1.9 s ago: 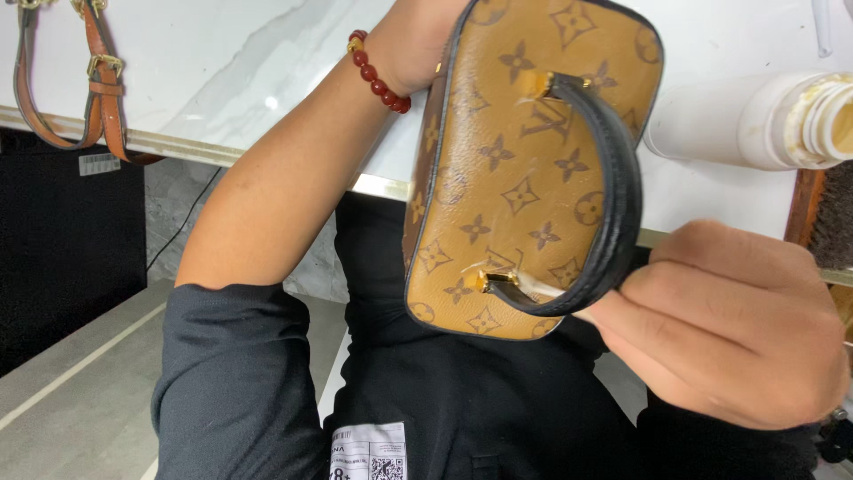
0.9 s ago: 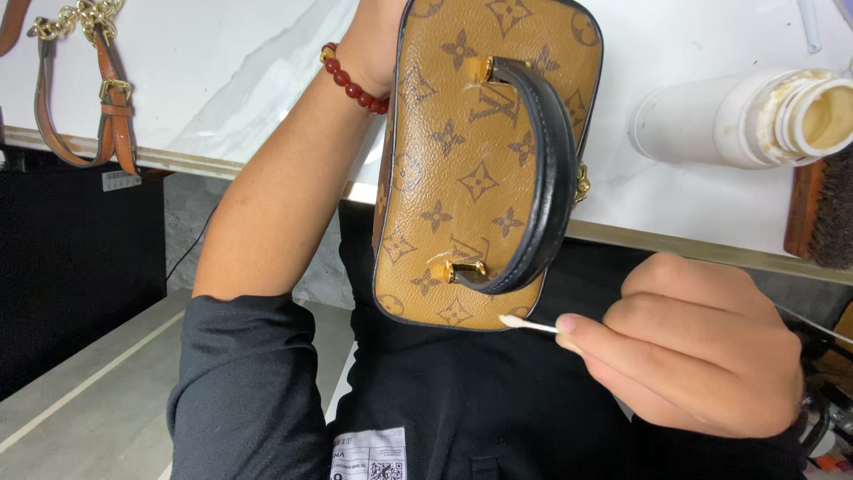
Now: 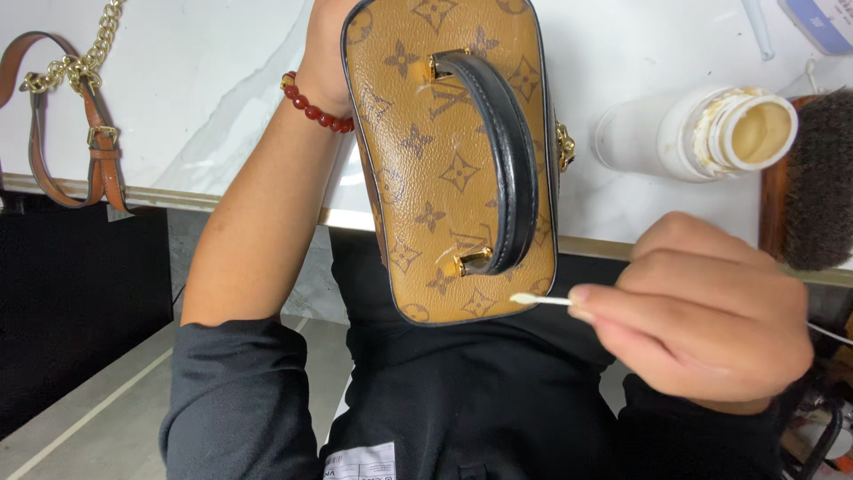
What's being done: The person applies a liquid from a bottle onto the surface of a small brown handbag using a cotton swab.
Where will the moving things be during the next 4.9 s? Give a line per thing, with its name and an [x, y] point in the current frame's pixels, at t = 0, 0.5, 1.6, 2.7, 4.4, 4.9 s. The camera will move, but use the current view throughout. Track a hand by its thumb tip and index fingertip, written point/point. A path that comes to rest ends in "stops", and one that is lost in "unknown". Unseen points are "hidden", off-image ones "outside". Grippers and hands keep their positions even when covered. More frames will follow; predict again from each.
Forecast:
small brown monogram handbag: [453, 157] [435, 175] [450, 168] [476, 154] [421, 152] [432, 143]
white cotton swab: [550, 300] [540, 314] [509, 303] [492, 292] [519, 313] [512, 313]
left hand: [412, 14]/[425, 19] outside/[408, 24] outside/[421, 19] outside/[414, 21] outside unknown
right hand: [570, 292]/[578, 275] [566, 299]/[582, 284] [542, 287]/[544, 275] [536, 312]/[518, 297] [549, 311]/[549, 309] [551, 309]/[554, 307]

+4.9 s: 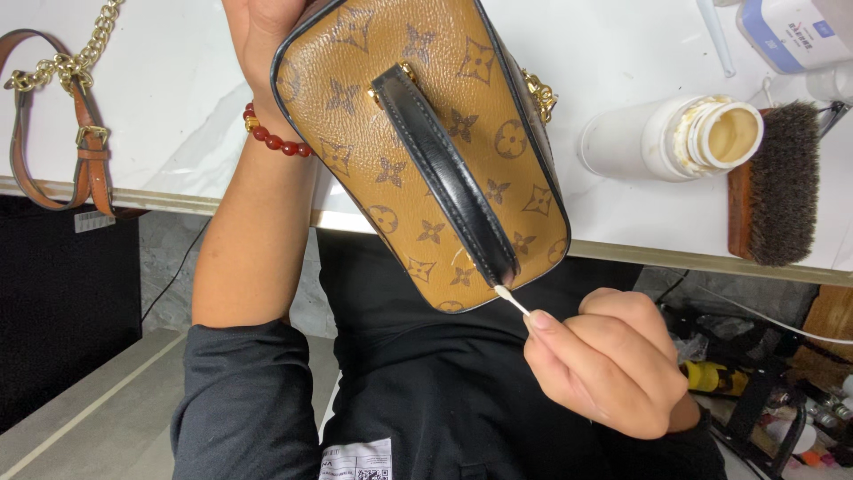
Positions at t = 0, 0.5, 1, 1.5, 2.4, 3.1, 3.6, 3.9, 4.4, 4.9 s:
small brown monogram handbag: [440, 144] [454, 133] [452, 116] [425, 114] [463, 226] [467, 240] [467, 236] [473, 240] [440, 242] [408, 191]
white cotton swab: [518, 305] [523, 284] [509, 260] [579, 238] [570, 263] [551, 277] [488, 341] [494, 335] [587, 263] [585, 222]
right hand: [555, 302]/[561, 298] [533, 286]/[537, 288] [526, 264]/[530, 264] [573, 244]/[589, 241] [583, 256]/[602, 256] [562, 276]/[588, 282] [518, 347]/[526, 331] [528, 354]/[526, 338] [604, 255]/[617, 258] [612, 229]/[625, 230]

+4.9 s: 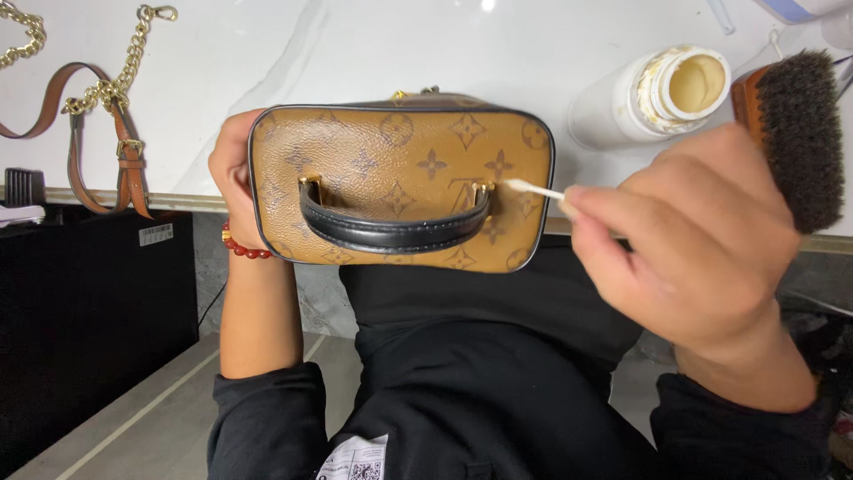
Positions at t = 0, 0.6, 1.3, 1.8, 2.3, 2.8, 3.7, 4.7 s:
small brown monogram handbag: [400, 184] [418, 152] stops
white cotton swab: [552, 195] [567, 186] [549, 215] [551, 205] [537, 231] [525, 219] [536, 212] [523, 237]
left hand: [307, 194]/[274, 122] [329, 150]/[329, 53] [331, 164]/[328, 59] [336, 174]/[331, 59] [339, 171]/[331, 59] [331, 176]/[327, 56] [335, 171]/[330, 54] [328, 172]/[324, 50]
right hand: [581, 201]/[587, 198] [576, 198]/[581, 188] [571, 230]/[570, 217] [572, 228]/[562, 203] [573, 228]/[567, 206] [554, 231]/[553, 206] [568, 224]/[561, 204] [561, 237]/[554, 211]

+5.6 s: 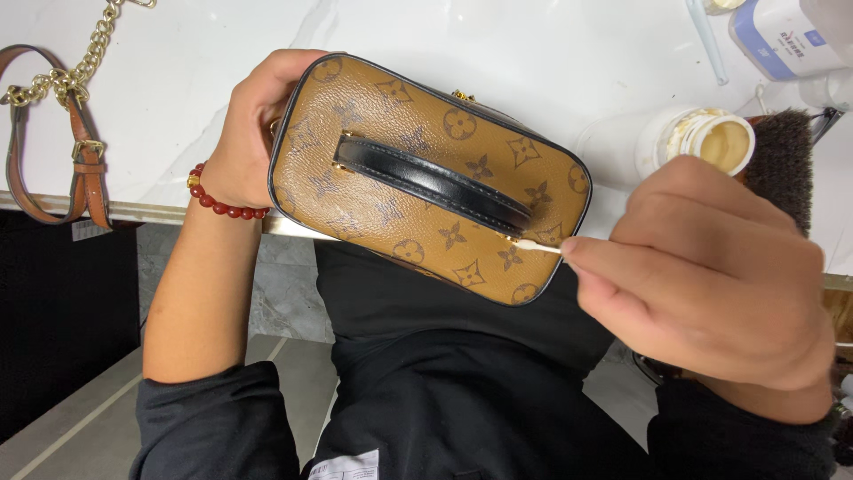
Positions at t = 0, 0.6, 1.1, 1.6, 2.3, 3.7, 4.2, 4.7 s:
small brown monogram handbag: [431, 179] [432, 178] [419, 174] [412, 165] [467, 277] [465, 290] [465, 285] [458, 289]
white cotton swab: [552, 249] [564, 266] [554, 285] [568, 270] [570, 284] [544, 301] [490, 364] [654, 328]
left hand: [336, 194]/[335, 75] [341, 198]/[339, 75] [332, 179]/[329, 68] [326, 169]/[326, 71] [420, 365]/[344, 317] [399, 373]/[371, 367] [402, 369]/[371, 361] [415, 356]/[354, 344]
right hand: [593, 255]/[583, 245] [600, 272]/[591, 261] [568, 272]/[581, 262] [577, 268]/[595, 253] [566, 286]/[586, 286] [553, 305]/[567, 294] [504, 363]/[517, 355] [656, 332]/[660, 319]

